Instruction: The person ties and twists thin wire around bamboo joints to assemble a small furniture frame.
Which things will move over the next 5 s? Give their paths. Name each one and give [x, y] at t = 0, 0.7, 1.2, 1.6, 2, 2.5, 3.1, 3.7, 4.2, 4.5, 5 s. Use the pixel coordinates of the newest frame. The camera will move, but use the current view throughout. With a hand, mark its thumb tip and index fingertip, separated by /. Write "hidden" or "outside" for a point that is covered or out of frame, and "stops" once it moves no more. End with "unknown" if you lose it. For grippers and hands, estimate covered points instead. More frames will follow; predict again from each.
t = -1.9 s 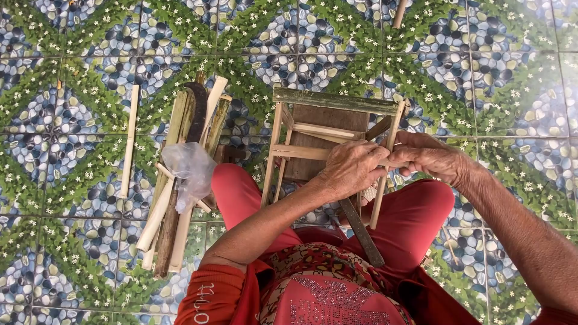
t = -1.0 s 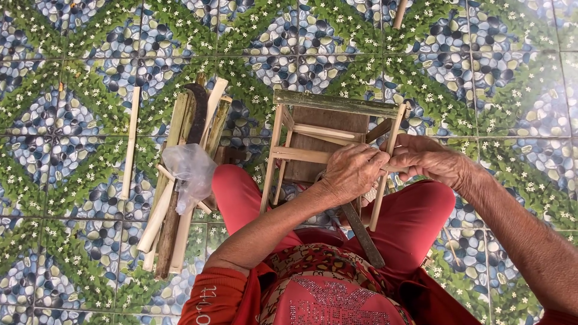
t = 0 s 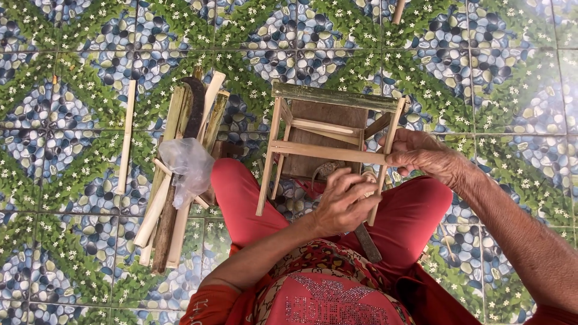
bamboo furniture frame: [331, 143] [328, 141] [328, 140] [328, 133] [330, 126] [333, 123] [338, 111] [358, 89] [355, 106] [357, 102] [349, 101]
left hand: [371, 201]/[379, 199] [332, 145]/[332, 127] [326, 130]/[328, 122] [325, 126]/[324, 119] [326, 120]/[324, 117] [352, 134]/[349, 112] [369, 124]/[366, 108] [382, 109]/[384, 91] [355, 131]/[367, 119] [352, 124]/[365, 115] [338, 124]/[341, 104]
right hand: [387, 161]/[380, 147] [386, 161]/[380, 144] [385, 156]/[378, 141] [386, 149]/[379, 133] [387, 141]/[380, 127] [391, 137]/[385, 125] [404, 131]/[394, 121] [413, 136]/[408, 126] [357, 164]/[366, 157] [349, 155]/[361, 150] [343, 150]/[358, 145]

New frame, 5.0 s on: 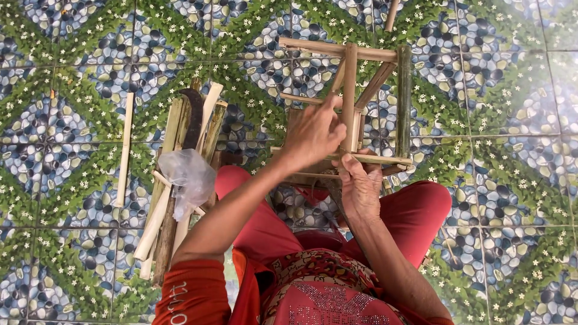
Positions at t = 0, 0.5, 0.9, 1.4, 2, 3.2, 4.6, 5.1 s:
bamboo furniture frame: [350, 107] [347, 107] [345, 106] [340, 110] [338, 112] [371, 108] [356, 110] [359, 109]
left hand: [340, 129]/[343, 110] [344, 168]/[341, 164] [350, 164]/[346, 164] [336, 155]/[333, 159] [331, 159]/[329, 173] [319, 95]/[316, 90] [299, 108]/[300, 105] [303, 105]/[304, 99]
right hand: [346, 155]/[360, 149] [345, 153]/[357, 148] [344, 157]/[350, 163] [342, 157]/[350, 164] [427, 114]/[418, 114] [381, 153]/[387, 146] [372, 211]/[366, 208] [363, 200]/[357, 201]

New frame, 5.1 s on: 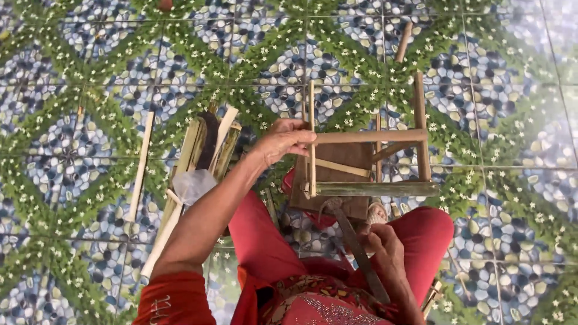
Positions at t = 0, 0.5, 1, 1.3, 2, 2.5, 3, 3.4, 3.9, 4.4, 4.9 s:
claw hammer: [357, 248] [357, 244] [372, 243] [371, 241] [371, 244] [382, 272] [376, 264] stops
short flat bamboo slat: [341, 167] [341, 167] [341, 167] [341, 167] [341, 167] [341, 167] [329, 166] [336, 154] [321, 158] stops
left hand: [314, 138]/[316, 132] [316, 139]/[313, 134] [313, 141]/[313, 138] [310, 146]/[310, 141] stops
right hand: [371, 233]/[365, 233] [350, 252]/[358, 242] [369, 253]/[377, 246] [366, 254]/[376, 246] [367, 255]/[376, 244] [353, 213]/[359, 202] [336, 162]/[343, 161] [321, 161]/[325, 160] [309, 161]/[312, 156] [310, 158]/[318, 157] [334, 167]/[335, 161]

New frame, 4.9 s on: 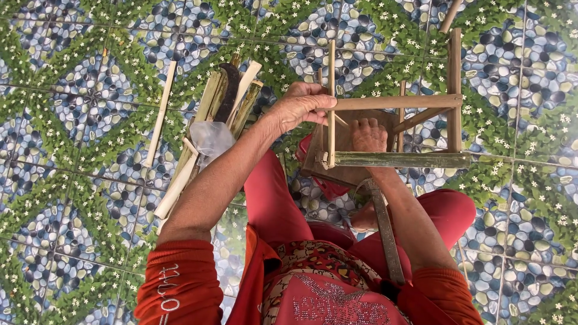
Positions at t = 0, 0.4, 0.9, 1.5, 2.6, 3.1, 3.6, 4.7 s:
bamboo furniture frame: [394, 110] [393, 111] [385, 114] [386, 120] [390, 128] [390, 128] [388, 130] [389, 135]
short flat bamboo slat: [343, 124] [351, 130] [368, 144] stops
left hand: [337, 102]/[334, 99] [337, 105]/[334, 103] [331, 116]/[324, 117] [330, 119]/[324, 118] [335, 127]/[331, 121] [334, 127]/[329, 120] [331, 127]/[328, 118] [354, 192]/[344, 179]
right hand: [355, 137]/[357, 129] [356, 143]/[360, 127] [364, 191]/[360, 182] [340, 124]/[338, 136] [321, 111]/[330, 100] [332, 125]/[335, 122] [328, 142]/[322, 128] [334, 142]/[321, 121]

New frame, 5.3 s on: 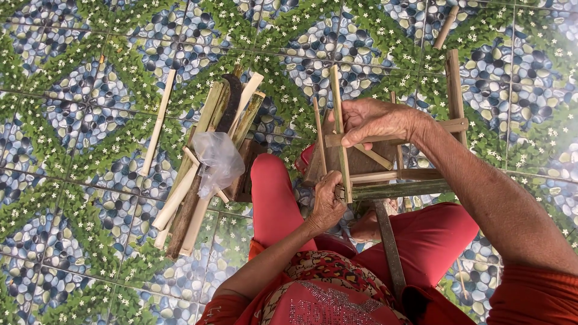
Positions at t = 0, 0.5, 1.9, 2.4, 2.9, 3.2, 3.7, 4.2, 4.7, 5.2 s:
bamboo furniture frame: [397, 140] [394, 140] [386, 146] [383, 148] [388, 148] stops
curved knife with wooden handle: [204, 168] [204, 168] [204, 168] [204, 168] [204, 168] [204, 168] [204, 168] [207, 171] [217, 170] [227, 169]
left hand: [340, 185]/[338, 192] [341, 195]/[336, 195] [343, 198]/[342, 197] [235, 209]/[234, 204] [228, 192]/[226, 200] [222, 197]/[225, 202] [213, 206]/[213, 210] [214, 198]/[188, 197] [215, 202]/[199, 201] [233, 203]/[219, 206]
right hand: [340, 150]/[329, 127] [339, 148]/[327, 126] [342, 151]/[320, 131] [340, 152]/[318, 133] [340, 154]/[319, 136] [339, 155]/[317, 137] [341, 151]/[318, 131] stops

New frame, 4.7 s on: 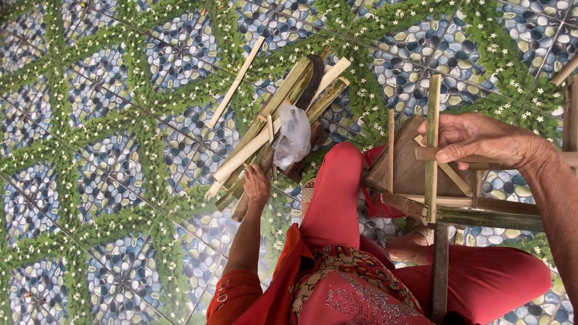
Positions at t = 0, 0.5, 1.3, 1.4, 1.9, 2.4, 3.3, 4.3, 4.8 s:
clear plastic bag: [293, 137] [293, 137] [293, 137] [293, 137] [293, 137] [293, 137] [265, 108] [271, 105] [271, 105]
short narrow bamboo stick: [272, 143] [280, 144] [276, 148] [276, 148] [275, 157] [251, 126] [260, 60] [346, 125] [386, 167]
left hand: [269, 172]/[256, 166] [284, 178]/[271, 177] [285, 189]/[284, 170] [280, 174]/[285, 173] [273, 178]/[274, 172] [273, 156]/[262, 156] [256, 108]/[257, 106] [302, 142]/[306, 137] [372, 162]/[371, 156]
right hand: [439, 160]/[416, 134] [437, 164]/[414, 136] [435, 166]/[412, 139] [434, 167]/[412, 142] [435, 164]/[412, 139] [435, 168]/[412, 143] [436, 168]/[414, 144] [429, 167]/[426, 126] [433, 169]/[430, 125]

